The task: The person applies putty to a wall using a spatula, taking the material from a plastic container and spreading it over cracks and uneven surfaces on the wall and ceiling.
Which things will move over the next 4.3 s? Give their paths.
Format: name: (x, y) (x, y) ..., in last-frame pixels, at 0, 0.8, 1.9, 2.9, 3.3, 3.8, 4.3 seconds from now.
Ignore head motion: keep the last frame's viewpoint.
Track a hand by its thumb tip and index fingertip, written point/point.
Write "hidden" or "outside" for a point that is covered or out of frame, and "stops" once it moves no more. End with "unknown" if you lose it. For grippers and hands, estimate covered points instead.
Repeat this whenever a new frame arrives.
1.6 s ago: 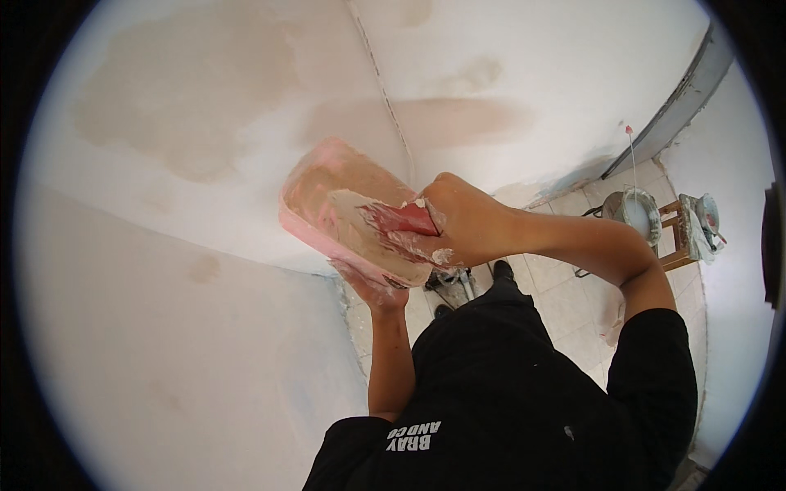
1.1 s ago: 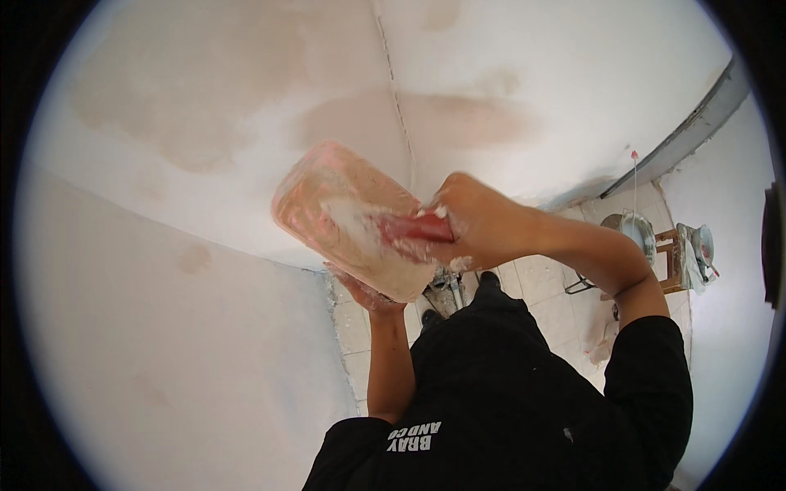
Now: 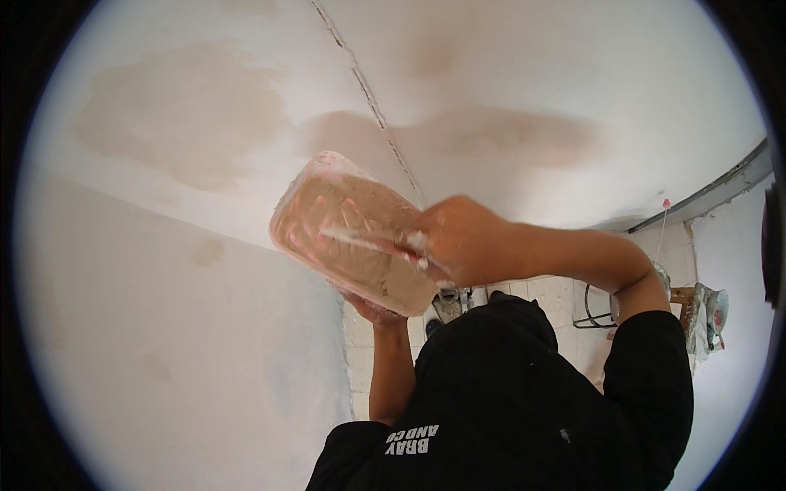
pink plastic putty container: (354, 234) (307, 271) (291, 287) (332, 268) (349, 260) (362, 258) (350, 259)
red putty spatula: (375, 243) (324, 290) (284, 329) (338, 263) (352, 270) (378, 256) (355, 256)
left hand: (330, 286)/(336, 242) (288, 320)/(291, 273) (275, 333)/(288, 292) (302, 303)/(330, 263) (311, 294)/(344, 253) (321, 283)/(359, 247) (315, 286)/(353, 252)
right hand: (421, 261)/(414, 245) (346, 304)/(356, 289) (306, 338)/(304, 327) (351, 295)/(367, 281) (368, 294)/(386, 278) (389, 289)/(403, 273) (372, 288)/(393, 274)

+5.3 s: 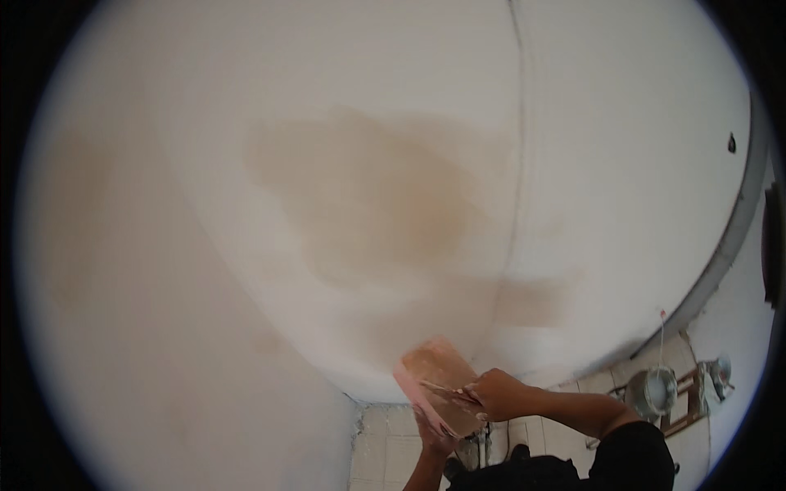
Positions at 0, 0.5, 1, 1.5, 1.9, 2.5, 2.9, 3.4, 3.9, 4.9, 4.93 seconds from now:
pink plastic putty container: (440, 387) (471, 381) (549, 339) (571, 326) (582, 321) (562, 328) (566, 319) (568, 316) (583, 313) (591, 307) (590, 307)
red putty spatula: (447, 392) (499, 374) (593, 319) (602, 310) (612, 289) (598, 296) (599, 297) (603, 296) (611, 307) (632, 293) (632, 292)
left hand: (413, 410)/(437, 389) (446, 405)/(463, 379) (533, 359)/(536, 335) (562, 351)/(554, 329) (576, 341)/(567, 319) (550, 353)/(543, 329) (558, 342)/(546, 319) (559, 342)/(552, 317) (576, 342)/(566, 316) (580, 326)/(576, 305) (579, 326)/(575, 305)
right hand: (473, 412)/(470, 392) (515, 395)/(515, 383) (602, 331)/(596, 326) (617, 321)/(613, 315) (623, 306)/(623, 292) (610, 312)/(610, 300) (610, 315)/(608, 308) (613, 313)/(612, 305) (622, 321)/(620, 312) (638, 310)/(634, 303) (639, 305)/(635, 297)

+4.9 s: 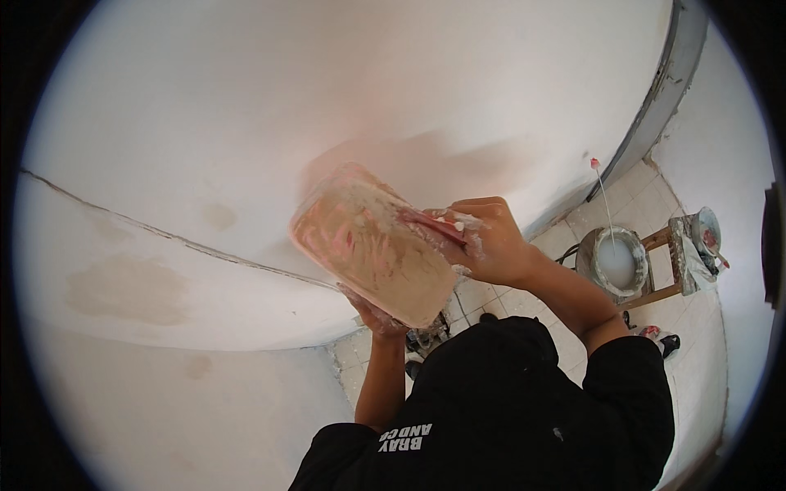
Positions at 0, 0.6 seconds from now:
red putty spatula: (410, 217) (367, 257)
right hand: (431, 238)/(427, 221) (409, 269)/(399, 254)

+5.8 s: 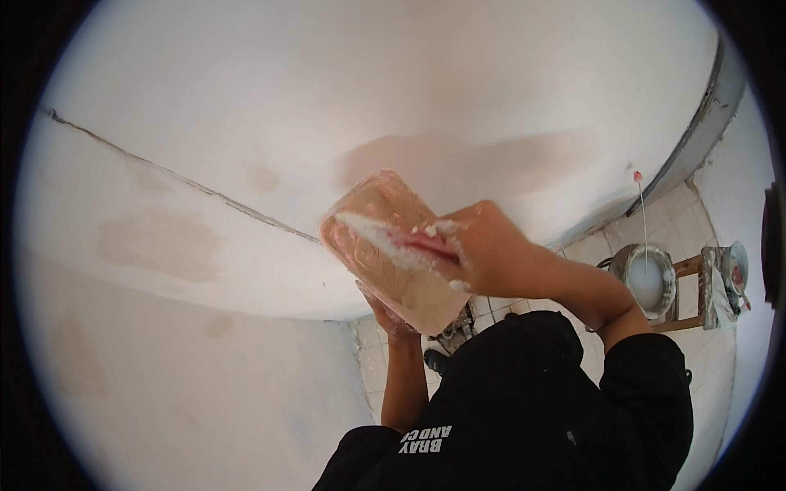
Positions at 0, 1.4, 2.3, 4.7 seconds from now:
red putty spatula: (399, 241) (375, 222) (387, 242) (383, 198)
right hand: (428, 258)/(421, 238) (405, 244)/(415, 232) (426, 260)/(429, 250) (403, 220)/(402, 207)

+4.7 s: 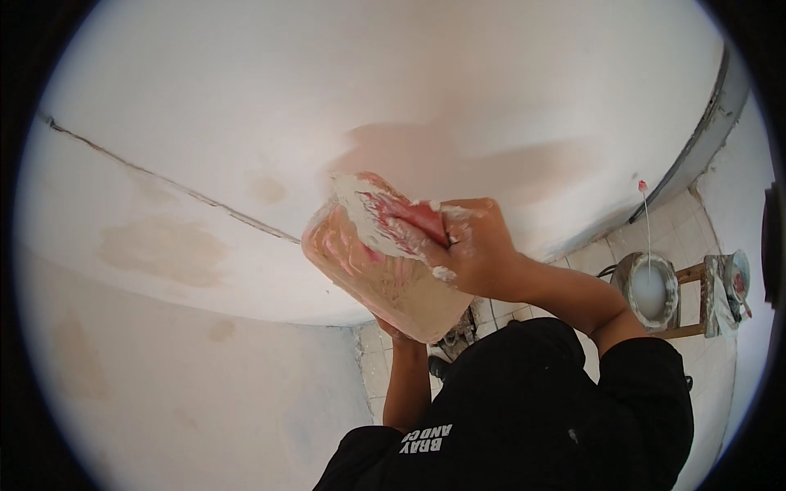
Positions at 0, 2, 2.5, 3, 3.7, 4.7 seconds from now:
pink plastic putty container: hidden hidden hidden (373, 248) (366, 268) (367, 268)
red putty spatula: (393, 217) (388, 220) (378, 248) (386, 225) (378, 249) (383, 257)
right hand: (414, 239)/(413, 226) (415, 248)/(407, 223) (418, 266)/(415, 242) (421, 241)/(421, 220) (401, 262)/(404, 247) (406, 274)/(409, 255)

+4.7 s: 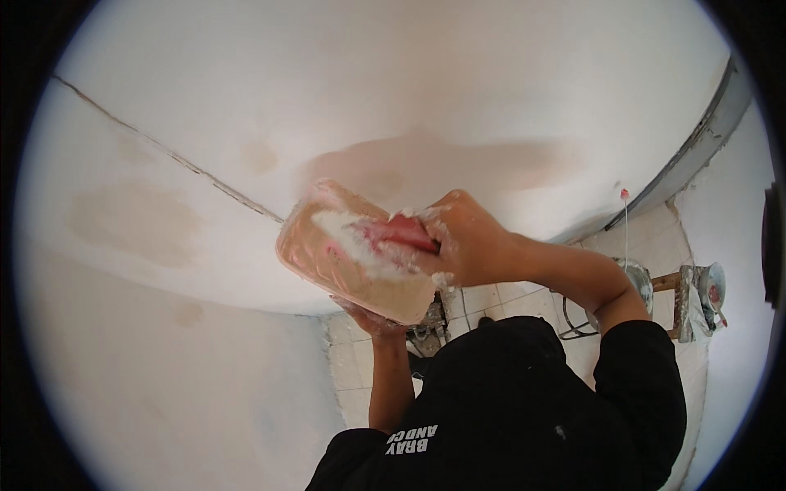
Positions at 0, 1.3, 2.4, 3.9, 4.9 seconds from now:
pink plastic putty container: (356, 252) (354, 247) (323, 256) (270, 287) (344, 289)
red putty spatula: (382, 238) (374, 258) (362, 234) (301, 289) (357, 285)
left hand: (334, 289)/(341, 251) (330, 300)/(344, 250) (348, 304)/(307, 278) (284, 328)/(259, 294) (344, 307)/(353, 284)
right hand: (407, 257)/(409, 238) (414, 275)/(411, 264) (381, 248)/(380, 232) (293, 299)/(315, 296) (353, 288)/(369, 291)

